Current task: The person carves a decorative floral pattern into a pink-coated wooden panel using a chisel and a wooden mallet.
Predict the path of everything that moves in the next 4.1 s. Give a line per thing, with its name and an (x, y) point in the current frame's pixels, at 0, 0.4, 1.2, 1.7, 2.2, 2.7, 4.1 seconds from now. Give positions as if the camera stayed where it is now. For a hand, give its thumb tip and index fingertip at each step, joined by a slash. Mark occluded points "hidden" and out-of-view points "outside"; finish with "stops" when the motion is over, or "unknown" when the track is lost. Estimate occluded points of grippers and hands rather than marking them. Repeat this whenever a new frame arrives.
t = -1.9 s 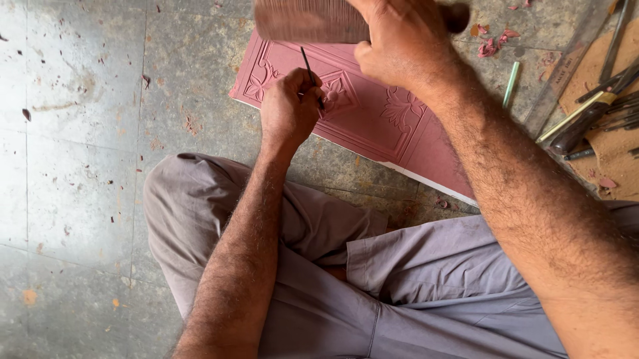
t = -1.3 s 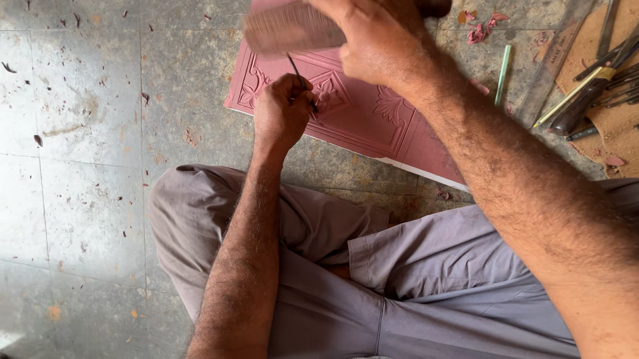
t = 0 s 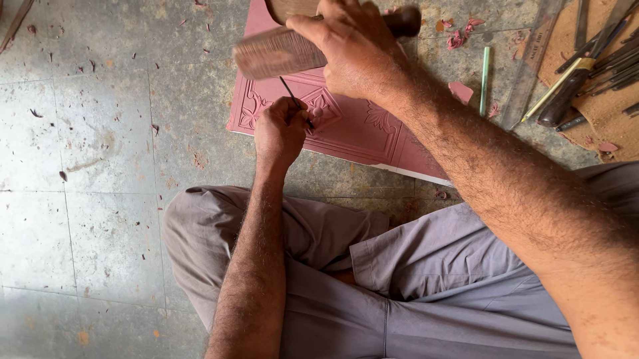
wooden mallet: (321, 44) (322, 44) (429, 26) (461, 93) (456, 85) (459, 38) (458, 51)
thin metal chisel: (297, 102) (298, 103) (330, 118) (226, 97) (246, 104) (291, 128) (286, 104)
pink carved wooden panel: (345, 92) (345, 92) (345, 92) (322, 84) (332, 89) (344, 83) (352, 89)
left hand: (303, 112)/(305, 109) (304, 114)/(307, 111) (320, 132)/(319, 125) (234, 107)/(235, 109) (254, 118)/(250, 126) (284, 145)/(282, 143) (288, 126)/(290, 125)
right hand: (329, 60)/(295, 19) (336, 54)/(297, 20) (418, 46)/(421, 0) (426, 99)/(465, 91) (428, 95)/(456, 85) (432, 59)/(466, 43) (430, 75)/(470, 50)

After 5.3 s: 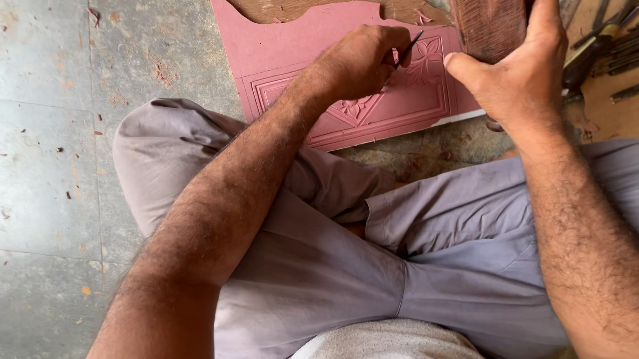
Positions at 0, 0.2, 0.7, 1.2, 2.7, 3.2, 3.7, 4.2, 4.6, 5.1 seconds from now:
wooden mallet: (491, 42) (487, 44) (484, 52) (479, 55) (465, 52) (466, 50) (471, 44) (473, 45) (477, 41) (468, 43)
thin metal chisel: (403, 54) (404, 60) (403, 63) (398, 64) (402, 69) (403, 65) (403, 67) stops
left hand: (385, 64)/(400, 62) (389, 75)/(400, 67) (387, 76)/(396, 73) (384, 72)/(391, 75) (386, 83)/(388, 85) (381, 84)/(385, 86) stops
right hand: (462, 60)/outside (457, 61)/outside (455, 67)/(493, 12) (453, 70)/(484, 5) (455, 78)/(478, 10) (455, 79)/(478, 10) (453, 81)/(475, 20) (448, 76)/(473, 12) (449, 70)/outside (450, 77)/(472, 12)

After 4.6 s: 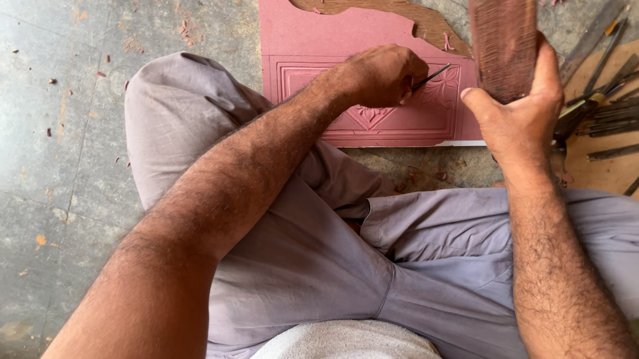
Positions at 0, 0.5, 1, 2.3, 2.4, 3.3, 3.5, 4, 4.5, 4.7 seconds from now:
wooden mallet: (503, 70) (493, 70) (495, 69) (477, 74) (483, 72) (470, 77) (485, 74) (466, 82) (477, 73) (483, 76)
thin metal chisel: (423, 82) (421, 81) (417, 82) (413, 85) (411, 85) (409, 87) (408, 88) (403, 96) stops
left hand: (403, 92)/(403, 95) (399, 95)/(400, 93) (394, 96)/(399, 96) (393, 103)/(395, 97) (392, 104)/(394, 97) (388, 105)/(392, 102) (388, 105)/(391, 101) (385, 106)/(389, 107) stops
right hand: (471, 90)/(519, 34) (469, 97)/(502, 44) (466, 100)/(498, 49) (461, 102)/(490, 51) (460, 101)/(491, 51) (455, 105)/(480, 54) (457, 103)/(485, 58) (454, 111)/(481, 58) (457, 103)/(484, 57) (456, 105)/(484, 58)

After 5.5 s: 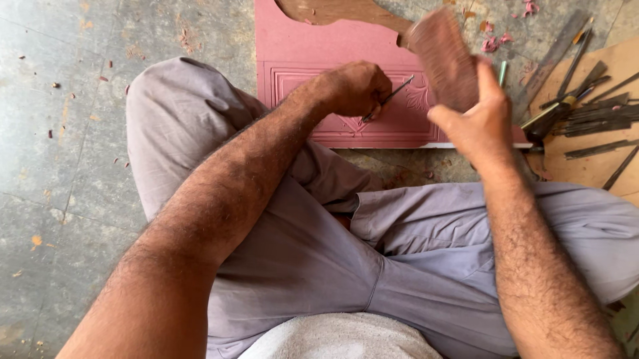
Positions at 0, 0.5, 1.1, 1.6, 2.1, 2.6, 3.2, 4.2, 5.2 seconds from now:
left hand: (377, 110)/(377, 108) (376, 111)/(376, 111) (376, 112)/(374, 112) (373, 108)/(373, 113) (374, 104)/(376, 110) (380, 95)/(381, 100) (375, 103)/(375, 100) (378, 98)/(374, 102) (372, 103)/(370, 107)

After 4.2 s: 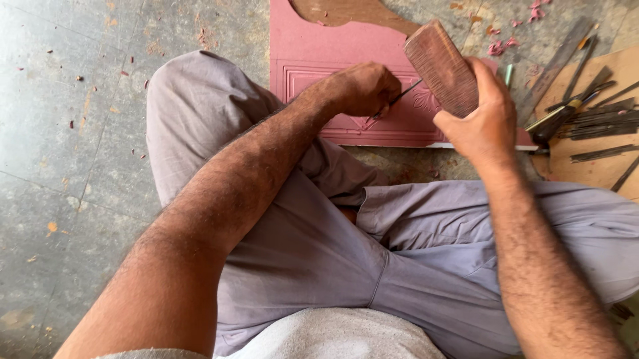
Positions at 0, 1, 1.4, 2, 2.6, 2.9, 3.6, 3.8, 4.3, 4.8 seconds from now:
wooden mallet: (451, 84) (467, 78) (440, 86) (447, 75) (484, 53) (464, 55) (459, 63) (457, 61) (456, 63) (457, 76)
thin metal chisel: (395, 99) (391, 100) (386, 101) (391, 99) (397, 124) (401, 136) (388, 98) (385, 86) (375, 56) (387, 73)
left hand: (387, 103)/(382, 107) (380, 108)/(379, 111) (379, 112)/(378, 111) (378, 107)/(378, 112) (373, 116)/(363, 120) (392, 140)/(383, 139) (385, 152)/(375, 149) (372, 117)/(363, 117) (371, 70)/(371, 72) (385, 85)/(382, 81)
right hand: (443, 106)/(467, 59) (442, 103)/(471, 61) (436, 109)/(460, 61) (437, 107)/(460, 61) (462, 72)/(486, 38) (447, 74)/(467, 45) (434, 83)/(455, 58) (434, 83)/(455, 56) (439, 88)/(458, 55) (448, 103)/(468, 55)

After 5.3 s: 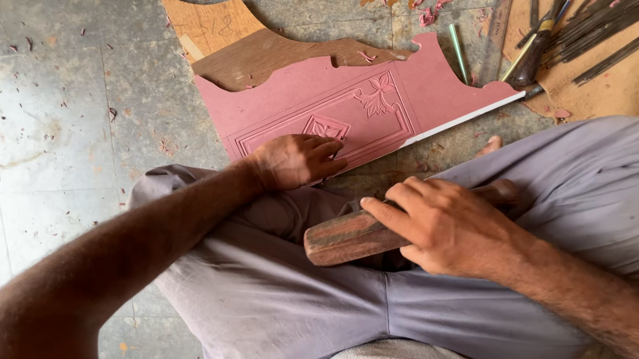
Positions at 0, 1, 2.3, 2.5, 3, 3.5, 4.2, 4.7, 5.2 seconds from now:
wooden mallet: (404, 221) (402, 197) (396, 173) (407, 84) (365, 36) (354, 54) (325, 73) (324, 81) (318, 79)
thin metal chisel: (333, 155) (328, 162) (268, 148) (226, 147) (355, 147) (302, 135) (312, 135) stops
left hand: (322, 170)/(345, 158) (319, 168)/(341, 154) (296, 121)/(301, 105) (260, 131)/(265, 124) (349, 166)/(352, 161) (310, 132)/(305, 131) (318, 135)/(314, 132) stops
right hand: (405, 256)/(369, 197) (401, 220)/(372, 168) (395, 197)/(383, 137) (404, 117)/(414, 53) (365, 62)/(356, 19) (358, 72)/(330, 22) (328, 91)/(283, 73) (327, 90)/(282, 71) (328, 84)/(284, 67)

